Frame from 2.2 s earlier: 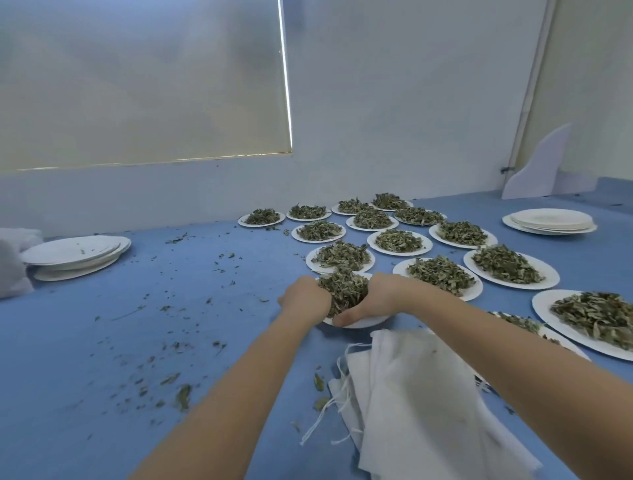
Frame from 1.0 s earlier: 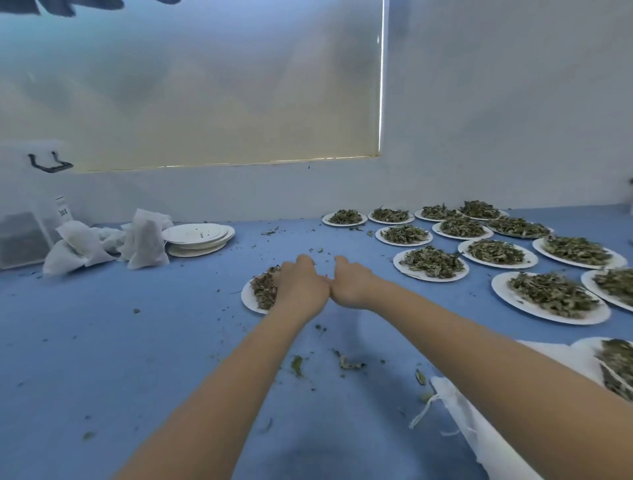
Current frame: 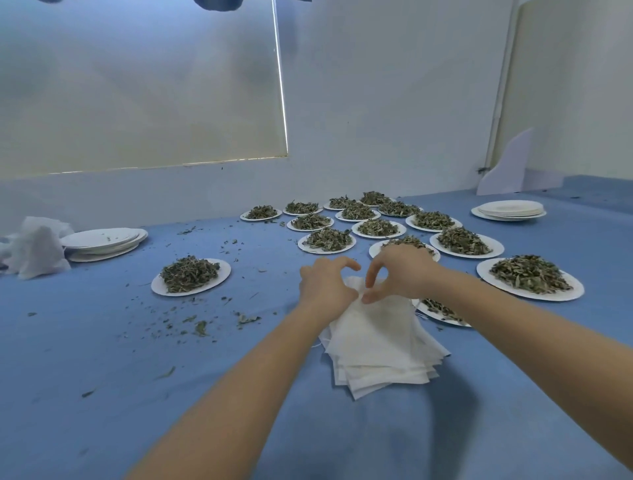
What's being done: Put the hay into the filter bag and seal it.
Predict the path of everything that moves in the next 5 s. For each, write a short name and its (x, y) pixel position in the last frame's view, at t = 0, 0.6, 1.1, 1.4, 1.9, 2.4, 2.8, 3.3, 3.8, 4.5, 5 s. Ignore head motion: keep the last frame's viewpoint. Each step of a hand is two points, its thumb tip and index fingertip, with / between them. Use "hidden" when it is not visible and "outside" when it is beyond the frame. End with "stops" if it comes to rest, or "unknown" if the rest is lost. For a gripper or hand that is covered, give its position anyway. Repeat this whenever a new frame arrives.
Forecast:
white drawstring filter bag: (379, 325) (373, 314) (290, 263) (234, 257) (190, 256) (142, 257) (167, 264) (172, 266) (181, 263) (186, 243) (172, 251)
left hand: (357, 286)/(359, 264) (351, 276)/(351, 260) (280, 231)/(280, 230) (225, 213)/(226, 219) (192, 223)/(193, 226) (109, 221)/(119, 222) (151, 227)/(156, 230) (164, 222)/(171, 225) (169, 221)/(173, 223) (203, 256)/(179, 206) (159, 261)/(160, 215)
right hand: (356, 299)/(363, 285) (353, 284)/(355, 269) (298, 236)/(308, 217) (244, 230)/(248, 218) (190, 239)/(201, 247) (194, 249)/(211, 263) (165, 235)/(171, 237) (172, 247)/(180, 251) (170, 231)/(172, 239) (174, 226)/(164, 231) (157, 233)/(145, 239)

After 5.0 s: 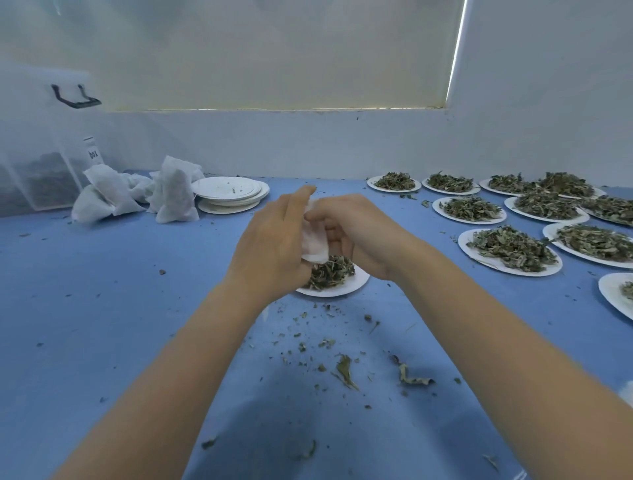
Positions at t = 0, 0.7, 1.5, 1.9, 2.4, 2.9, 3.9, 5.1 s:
white drawstring filter bag: (315, 240) (278, 243) (290, 248) (292, 246) (298, 241) (289, 247) (290, 252) (290, 245)
left hand: (298, 253)/(308, 189) (264, 250)/(276, 219) (280, 254)/(286, 224) (278, 252)/(282, 220) (292, 261)/(286, 217) (280, 251)/(284, 223) (284, 264)/(287, 228) (297, 255)/(283, 225)
right hand: (305, 219)/(289, 225) (308, 250)/(309, 233) (285, 228)/(288, 237) (280, 228)/(275, 235) (284, 207)/(277, 230) (271, 216)/(256, 237) (318, 266)/(314, 255) (294, 240)/(287, 219)

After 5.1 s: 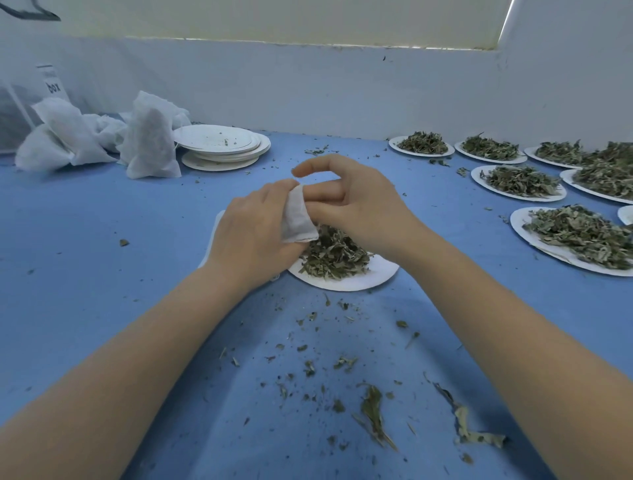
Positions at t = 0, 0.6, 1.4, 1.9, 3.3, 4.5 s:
left hand: (305, 230)/(288, 188) (291, 221)/(289, 187) (307, 231)/(293, 187) (311, 225)/(297, 183) (308, 221)/(294, 186) (310, 228)/(299, 191)
right hand: (304, 210)/(295, 178) (314, 255)/(311, 225) (312, 205)/(301, 199) (312, 208)/(303, 174) (318, 218)/(323, 215) (317, 217)/(299, 193)

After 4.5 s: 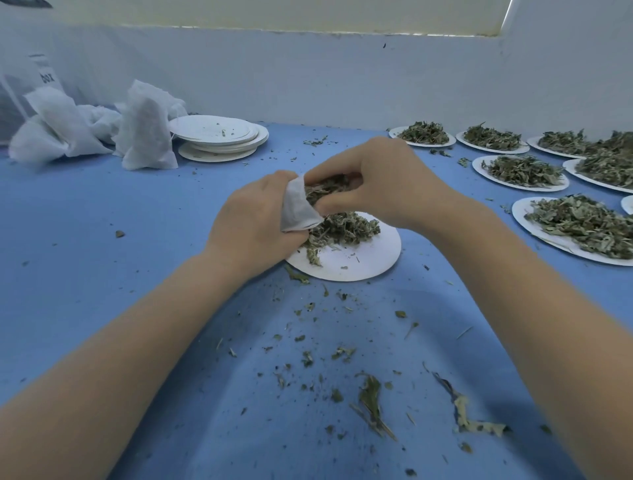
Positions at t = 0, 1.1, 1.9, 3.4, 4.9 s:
left hand: (307, 218)/(296, 180) (306, 217)/(291, 178) (308, 212)/(294, 183) (293, 218)/(286, 179) (307, 212)/(301, 174)
right hand: (315, 206)/(296, 181) (304, 207)/(292, 216) (305, 209)/(288, 208) (325, 239)/(347, 213) (299, 185)/(296, 177)

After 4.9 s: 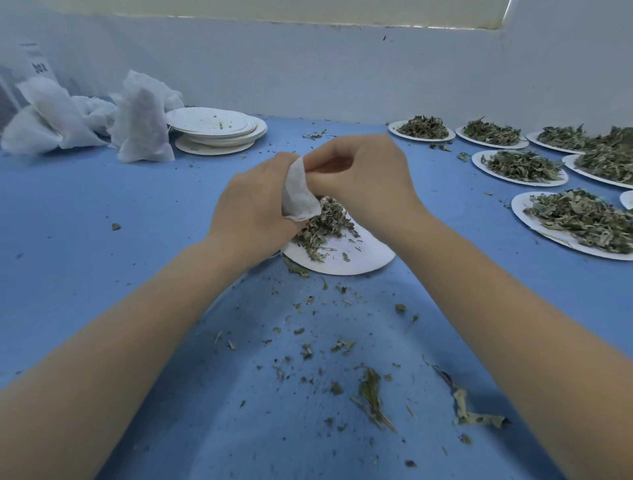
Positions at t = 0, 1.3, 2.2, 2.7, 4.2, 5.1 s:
white drawstring filter bag: (298, 193) (299, 193) (280, 192) (286, 195) (303, 197) (282, 192)
pile of dried hay: (322, 227) (322, 227) (322, 227) (322, 227) (322, 227) (337, 195)
left hand: (306, 205)/(300, 166) (318, 211)/(302, 163) (278, 210)/(275, 172) (281, 210)/(277, 174) (316, 205)/(301, 175) (293, 211)/(277, 168)
right hand: (298, 177)/(296, 169) (300, 191)/(284, 194) (328, 228)/(330, 216) (335, 169)/(331, 167) (303, 190)/(300, 210) (337, 189)/(332, 182)

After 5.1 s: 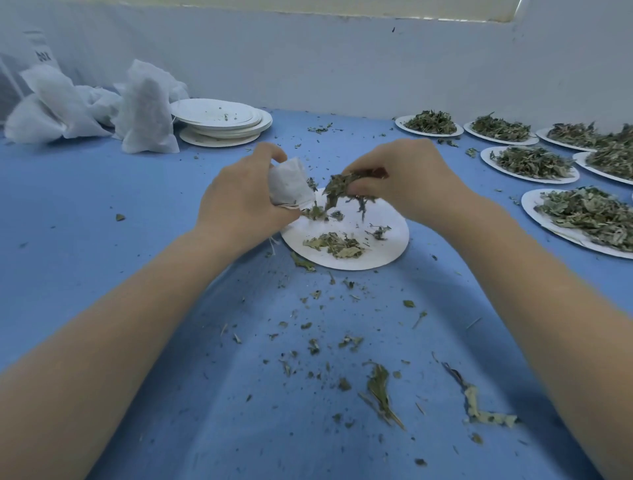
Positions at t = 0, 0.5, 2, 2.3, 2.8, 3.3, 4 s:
white drawstring filter bag: (289, 184) (309, 188) (295, 191) (286, 182) (291, 188) (293, 193) (294, 195)
pile of dried hay: (346, 187) (331, 173) (339, 240) (336, 236) (345, 236) (348, 242) (351, 225)
left hand: (299, 204)/(284, 160) (325, 206)/(303, 173) (294, 215)/(288, 168) (282, 205)/(277, 166) (287, 209)/(284, 172) (288, 212)/(284, 176) (289, 212)/(282, 177)
right hand: (345, 182)/(340, 175) (320, 181)/(308, 170) (334, 182)/(327, 178) (327, 198)/(303, 196) (367, 209)/(317, 225) (354, 206)/(341, 212) (332, 219)/(330, 217)

